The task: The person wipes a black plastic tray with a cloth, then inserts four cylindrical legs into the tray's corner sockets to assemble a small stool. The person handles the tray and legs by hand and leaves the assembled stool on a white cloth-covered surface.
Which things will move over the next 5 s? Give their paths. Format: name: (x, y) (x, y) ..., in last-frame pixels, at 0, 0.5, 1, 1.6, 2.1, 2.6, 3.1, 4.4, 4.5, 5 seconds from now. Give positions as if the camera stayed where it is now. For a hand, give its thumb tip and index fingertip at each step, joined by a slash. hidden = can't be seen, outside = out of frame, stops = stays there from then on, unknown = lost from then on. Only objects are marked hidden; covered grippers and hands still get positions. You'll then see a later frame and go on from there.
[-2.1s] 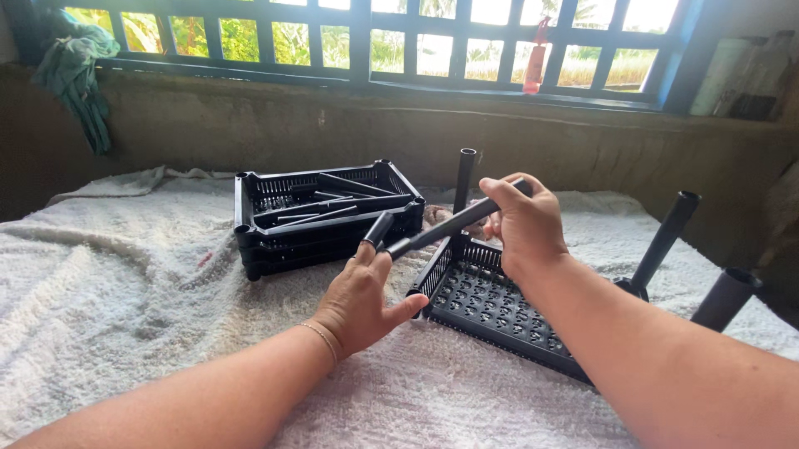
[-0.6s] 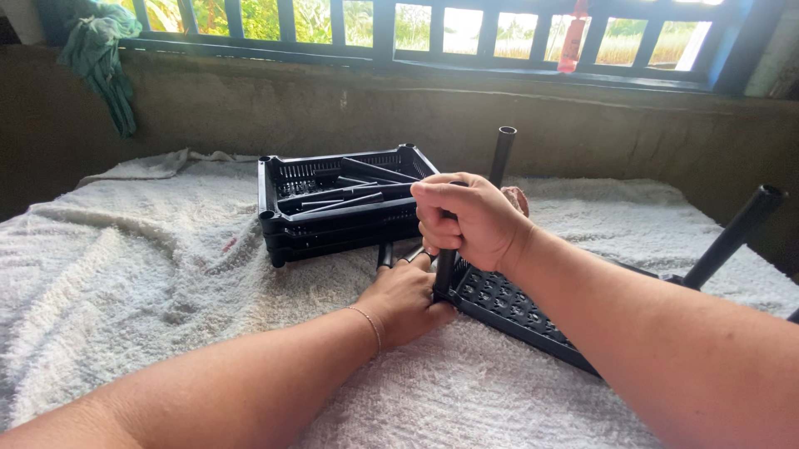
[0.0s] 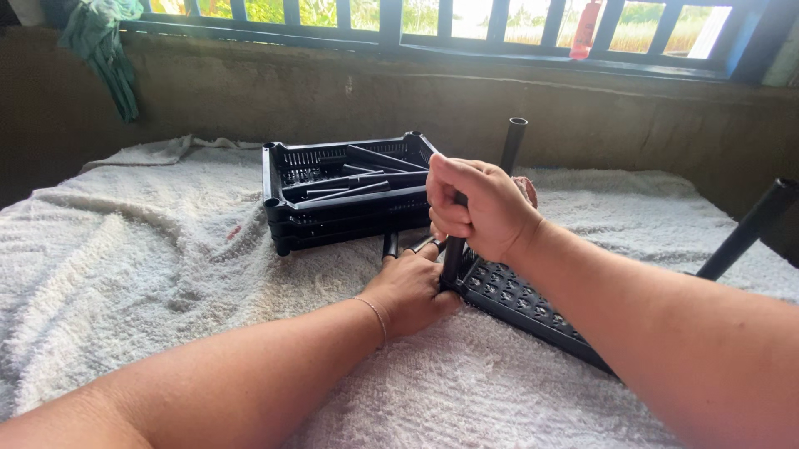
black perforated plastic tray with legs: (531, 302) (522, 299) (527, 295) (531, 296) (524, 296) (552, 276) (546, 275) (535, 283) (536, 282) (545, 272)
black plastic tube leg: (456, 237) (451, 232) (455, 225) (456, 230) (452, 229) (490, 182) (482, 190) (477, 207) (477, 206) (479, 219)
left hand: (457, 294)/(458, 290) (454, 292)/(453, 292) (452, 288)/(452, 290) (450, 294)/(450, 291) (448, 290)/(447, 292) (471, 287)/(448, 277) (488, 286)/(452, 252) (491, 316)/(482, 245) (492, 318)/(484, 245) (475, 301)/(461, 248)
right hand: (438, 152)/(440, 194) (438, 138)/(444, 187) (441, 147)/(443, 175) (438, 147)/(460, 187) (439, 145)/(441, 180) (505, 70)/(503, 104) (492, 76)/(483, 114) (474, 110)/(480, 140) (474, 108)/(477, 139) (461, 127)/(463, 162)

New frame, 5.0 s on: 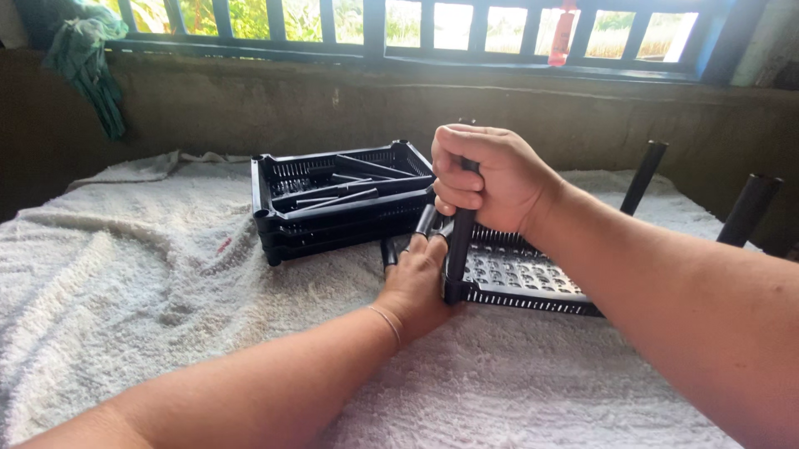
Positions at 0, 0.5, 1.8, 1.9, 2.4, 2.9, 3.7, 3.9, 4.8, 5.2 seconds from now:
black perforated plastic tray with legs: (531, 272) (542, 283) (558, 269) (560, 269) (562, 268) (560, 267) (559, 263) (557, 263) stops
black plastic tube leg: (463, 222) (470, 235) (449, 255) (450, 257) (449, 251) (454, 222) (397, 172) (376, 170) (303, 168) (324, 164)
left hand: (464, 304)/(449, 251) (473, 288)/(472, 226) (483, 195)/(505, 178) (483, 197)/(509, 184) (473, 188)/(495, 171) (478, 156)/(505, 132) (344, 124)/(336, 115) (324, 125)/(315, 115) (254, 142)/(243, 130) (321, 144)/(318, 134)
right hand: (442, 132)/(446, 166) (455, 163)/(432, 171) (489, 329)/(467, 298) (491, 329)/(468, 298) (490, 328)/(471, 297) (488, 328)/(472, 295) (487, 341)/(467, 308) (488, 340)/(470, 309) (488, 340)/(470, 311) (476, 332)/(471, 307)

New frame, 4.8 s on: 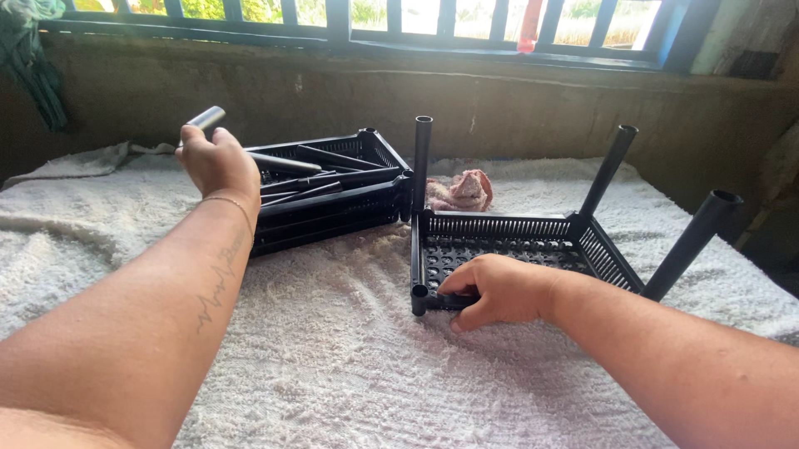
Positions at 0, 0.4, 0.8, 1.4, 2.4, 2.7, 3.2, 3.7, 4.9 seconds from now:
black perforated plastic tray with legs: (522, 254) (520, 253) (518, 258) (517, 259) (484, 280) stops
black plastic tube leg: (268, 162) (292, 157) hidden hidden (270, 168) (289, 174) (296, 185) stops
black plastic tube leg: hidden hidden hidden hidden hidden (346, 183) (345, 185) (344, 179) (376, 113)
left hand: (214, 136)/(203, 123) (287, 137)/(283, 127) (361, 165)/(362, 141) (366, 173)/(352, 138) (250, 171)/(253, 144) (265, 185)/(257, 159) (271, 186)/(266, 166) (278, 190)/(265, 168) (298, 176)/(291, 161)
right hand: (457, 333)/(440, 305) (445, 325)/(442, 301) (444, 322)/(439, 302) (438, 323)/(434, 303) (358, 176)/(357, 173) (371, 170)/(373, 175) (366, 179)/(371, 180) (353, 170)/(354, 174) (363, 144)/(368, 138)

